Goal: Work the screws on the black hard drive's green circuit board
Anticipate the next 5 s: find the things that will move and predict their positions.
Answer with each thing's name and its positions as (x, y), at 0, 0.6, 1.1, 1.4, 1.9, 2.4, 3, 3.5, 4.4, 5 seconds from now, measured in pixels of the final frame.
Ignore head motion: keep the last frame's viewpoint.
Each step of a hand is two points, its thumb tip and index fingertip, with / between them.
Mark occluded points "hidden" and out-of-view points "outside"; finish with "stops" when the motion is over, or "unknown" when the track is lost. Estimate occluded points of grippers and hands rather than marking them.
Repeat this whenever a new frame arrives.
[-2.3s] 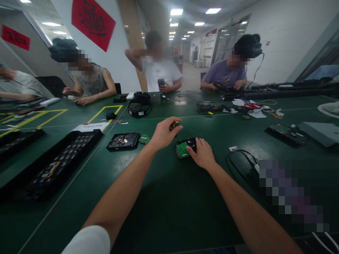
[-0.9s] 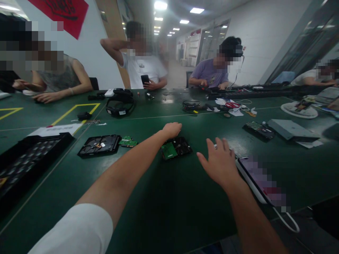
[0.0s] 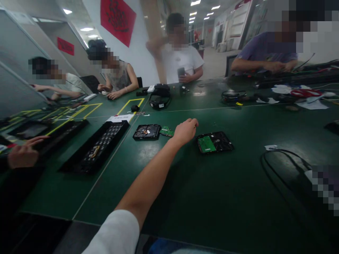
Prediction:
small yellow and black screwdriver: hidden hidden hidden (198, 128) (207, 131) (208, 131) (208, 134) (195, 131) hidden hidden
left hand: (195, 127)/(197, 126) (196, 128)/(198, 127) (197, 127)/(200, 126) (202, 129)/(203, 128) (212, 135)/(212, 133) (215, 136)/(214, 135) (212, 139)/(215, 137) (200, 133)/(200, 129) (207, 144)/(203, 135) (194, 155)/(206, 134)

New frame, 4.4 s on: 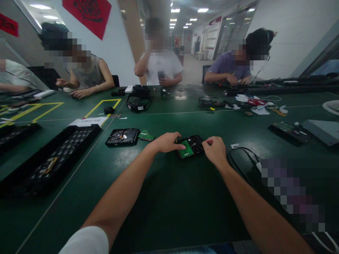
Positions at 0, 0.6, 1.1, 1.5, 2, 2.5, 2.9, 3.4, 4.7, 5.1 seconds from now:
left hand: (185, 147)/(181, 137) (173, 157)/(184, 137) (172, 155)/(180, 142) (176, 152)/(182, 140) (179, 153)/(185, 136) (180, 153)/(186, 141) stops
right hand: (205, 141)/(205, 143) (203, 142)/(203, 142) (204, 143)/(205, 144) (200, 141)/(199, 142) (196, 143)/(195, 143) (195, 143)/(194, 144) (195, 143)/(194, 143) (195, 143)/(194, 143) (194, 144)/(193, 144) (196, 141)/(195, 142)

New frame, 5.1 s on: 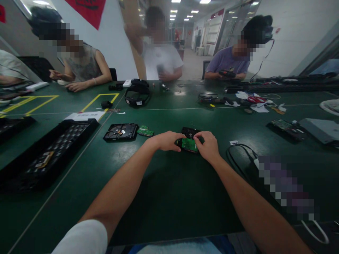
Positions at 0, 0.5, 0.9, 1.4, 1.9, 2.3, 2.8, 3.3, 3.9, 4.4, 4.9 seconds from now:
left hand: (180, 150)/(186, 137) (180, 150)/(186, 137) (180, 149)/(186, 136) (178, 148)/(184, 129) (179, 149)/(185, 130) (179, 150)/(185, 130) (172, 136)/(176, 119) (173, 140)/(176, 122) (166, 138)/(171, 130) (167, 136)/(172, 128) (168, 137)/(175, 125)
right hand: (196, 138)/(195, 138) (193, 140)/(191, 140) (193, 139)/(192, 140) (201, 135)/(202, 133) (193, 138)/(199, 131) (196, 136)/(200, 131) (200, 134)/(200, 136) (200, 134)/(198, 138) (202, 133)/(201, 134) (201, 133)/(200, 130) (190, 148)/(197, 131)

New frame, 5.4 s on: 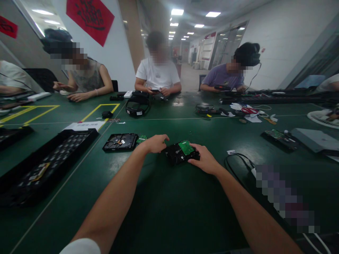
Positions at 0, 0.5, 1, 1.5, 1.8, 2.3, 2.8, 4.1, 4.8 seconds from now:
small yellow and black screwdriver: (168, 136) (169, 129) (175, 129) (176, 128) (176, 128) (177, 129) (178, 130) (180, 130) (183, 131)
left hand: (164, 145)/(169, 140) (172, 132)/(177, 122) (179, 131)/(179, 121) (179, 130)/(178, 120) (179, 131)/(180, 121) (179, 131)/(181, 122) (179, 132)/(182, 122) (178, 132)/(183, 122) (183, 133)/(188, 123)

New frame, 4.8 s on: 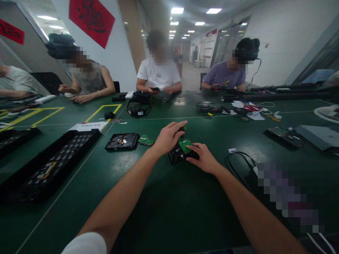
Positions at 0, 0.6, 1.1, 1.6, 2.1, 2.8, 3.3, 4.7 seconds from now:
left hand: (182, 132)/(187, 121) (182, 130)/(186, 121) (182, 132)/(186, 120) (183, 132)/(185, 119) (185, 129)/(187, 120) (190, 125)/(191, 124) (189, 122)/(189, 123) (192, 124)/(188, 126)

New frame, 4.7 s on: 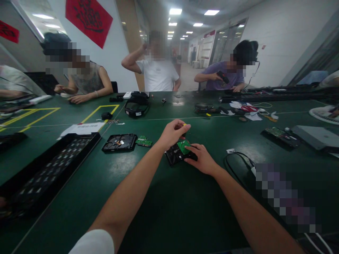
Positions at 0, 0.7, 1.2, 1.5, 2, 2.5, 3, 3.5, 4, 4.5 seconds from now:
left hand: (190, 125)/(186, 127) (186, 122)/(183, 126) (185, 123)/(186, 125) (182, 122)/(186, 122) (187, 124)/(188, 125) (184, 122)/(185, 125) (186, 122)/(187, 122) (185, 121)/(183, 126) (183, 121)/(188, 126) (184, 125)/(184, 125)

